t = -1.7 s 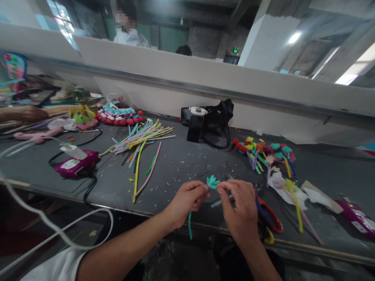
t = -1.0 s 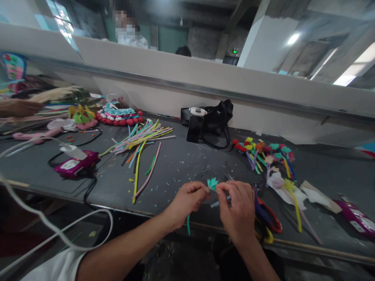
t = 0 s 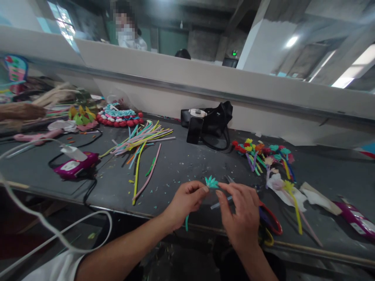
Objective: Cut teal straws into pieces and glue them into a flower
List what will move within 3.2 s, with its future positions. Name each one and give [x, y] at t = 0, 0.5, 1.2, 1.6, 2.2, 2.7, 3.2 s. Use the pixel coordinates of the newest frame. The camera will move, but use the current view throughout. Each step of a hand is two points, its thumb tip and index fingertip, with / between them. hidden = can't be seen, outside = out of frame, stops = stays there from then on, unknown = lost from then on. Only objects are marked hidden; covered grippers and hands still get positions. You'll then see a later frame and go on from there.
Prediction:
right hand: [221, 192]/[221, 186] [223, 193]/[224, 190] [221, 195]/[221, 194] [222, 194]/[222, 195] [220, 195]/[220, 195] [224, 195]/[227, 192] [227, 197]/[226, 196]

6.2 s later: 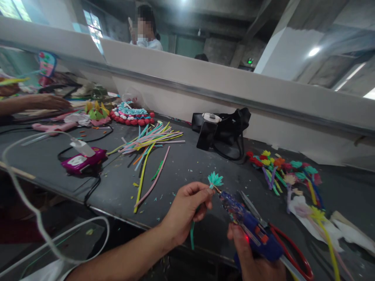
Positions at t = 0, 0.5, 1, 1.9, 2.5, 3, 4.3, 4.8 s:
teal straw flower with stem: [214, 180] [214, 181] [214, 181] [215, 181] [206, 173] [199, 167] [219, 187] [217, 184]
blue hot glue gun: [252, 226] [252, 226] [252, 226] [255, 227] [277, 227] [270, 226] [286, 257] [286, 257]
left hand: [214, 190]/[213, 196] [214, 190]/[213, 196] [214, 190]/[213, 197] [213, 189]/[214, 196] [205, 181]/[205, 187] [198, 176]/[199, 180] [218, 196]/[216, 200] [216, 192]/[212, 196]
right hand: [236, 240]/[230, 228] [236, 241]/[226, 229] [235, 239]/[228, 231] [239, 239]/[231, 230] [253, 222]/[264, 227] [259, 228]/[274, 233] [217, 211]/[217, 216] [215, 206]/[214, 207]

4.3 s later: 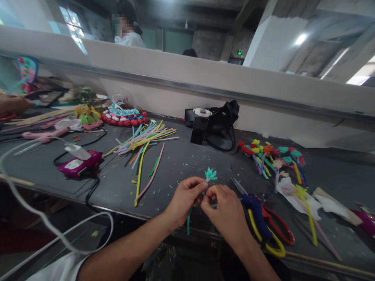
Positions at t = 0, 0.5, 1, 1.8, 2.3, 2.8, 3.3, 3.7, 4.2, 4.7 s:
small teal straw petal: hidden [206, 189] [211, 186] [212, 186] [211, 184] [211, 185] [212, 185] [212, 186] hidden hidden
right hand: [209, 197]/[210, 201] [207, 192]/[206, 193] [218, 189]/[217, 190] [219, 189]/[218, 192] [217, 189]/[217, 191] [217, 188]/[217, 190] [218, 187]/[218, 191] [219, 187]/[219, 193] [223, 187]/[224, 184] [224, 190]/[233, 171]

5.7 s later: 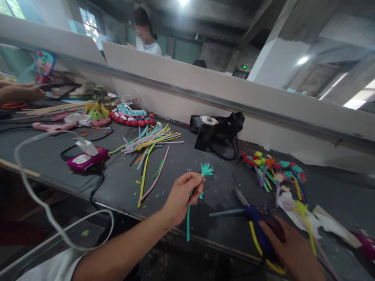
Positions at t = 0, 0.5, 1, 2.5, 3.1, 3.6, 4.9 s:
teal straw flower with stem: [206, 171] [206, 172] [208, 176] [212, 180] [211, 179] [202, 168] [206, 175]
blue hot glue gun: [258, 221] [261, 223] [288, 221] [239, 215] [248, 229] [266, 218] [265, 229]
left hand: [203, 177]/[204, 183] [202, 178]/[205, 184] [207, 181]/[207, 186] [211, 186]/[208, 191] [211, 185]/[207, 190] [202, 175]/[201, 179] [206, 181]/[202, 188]
right hand: [263, 226]/[270, 220] [258, 226]/[261, 225] [277, 217]/[267, 210] [223, 219]/[223, 211] [231, 238]/[236, 217] [256, 220]/[265, 225] [211, 197]/[205, 194]

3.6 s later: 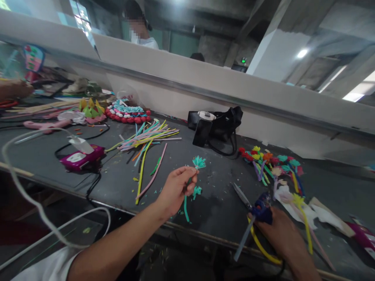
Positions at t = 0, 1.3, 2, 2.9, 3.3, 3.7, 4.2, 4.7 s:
teal straw flower with stem: [199, 163] [203, 170] [208, 177] [210, 179] stops
blue hot glue gun: [262, 211] [262, 223] stops
small teal straw petal: hidden [202, 191] [211, 185] stops
left hand: [199, 170]/[197, 174] [203, 176]/[199, 183] [207, 181]/[204, 188] [208, 184]/[205, 189] [208, 184]/[205, 190] [209, 186]/[206, 190] stops
right hand: [253, 213]/[262, 218] [209, 193]/[203, 190] [217, 188]/[213, 185] [218, 186]/[216, 188] stops

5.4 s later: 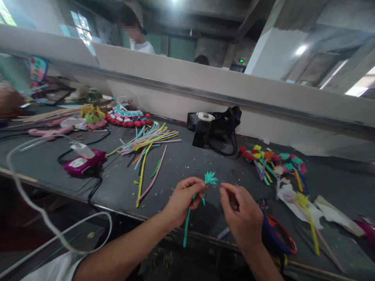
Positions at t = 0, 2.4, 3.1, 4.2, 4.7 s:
teal straw flower with stem: [210, 180] [198, 169] [204, 175] [204, 175] [198, 169]
blue hot glue gun: [267, 225] [281, 206] [234, 207] [232, 207] [250, 200]
left hand: [207, 184]/[205, 188] [196, 174]/[198, 179] [203, 181]/[204, 186] [201, 181]/[204, 186] [196, 174]/[198, 180]
right hand: [223, 191]/[221, 187] [269, 205]/[268, 192] [220, 208]/[229, 189] [220, 207]/[227, 195] [236, 202]/[256, 181]

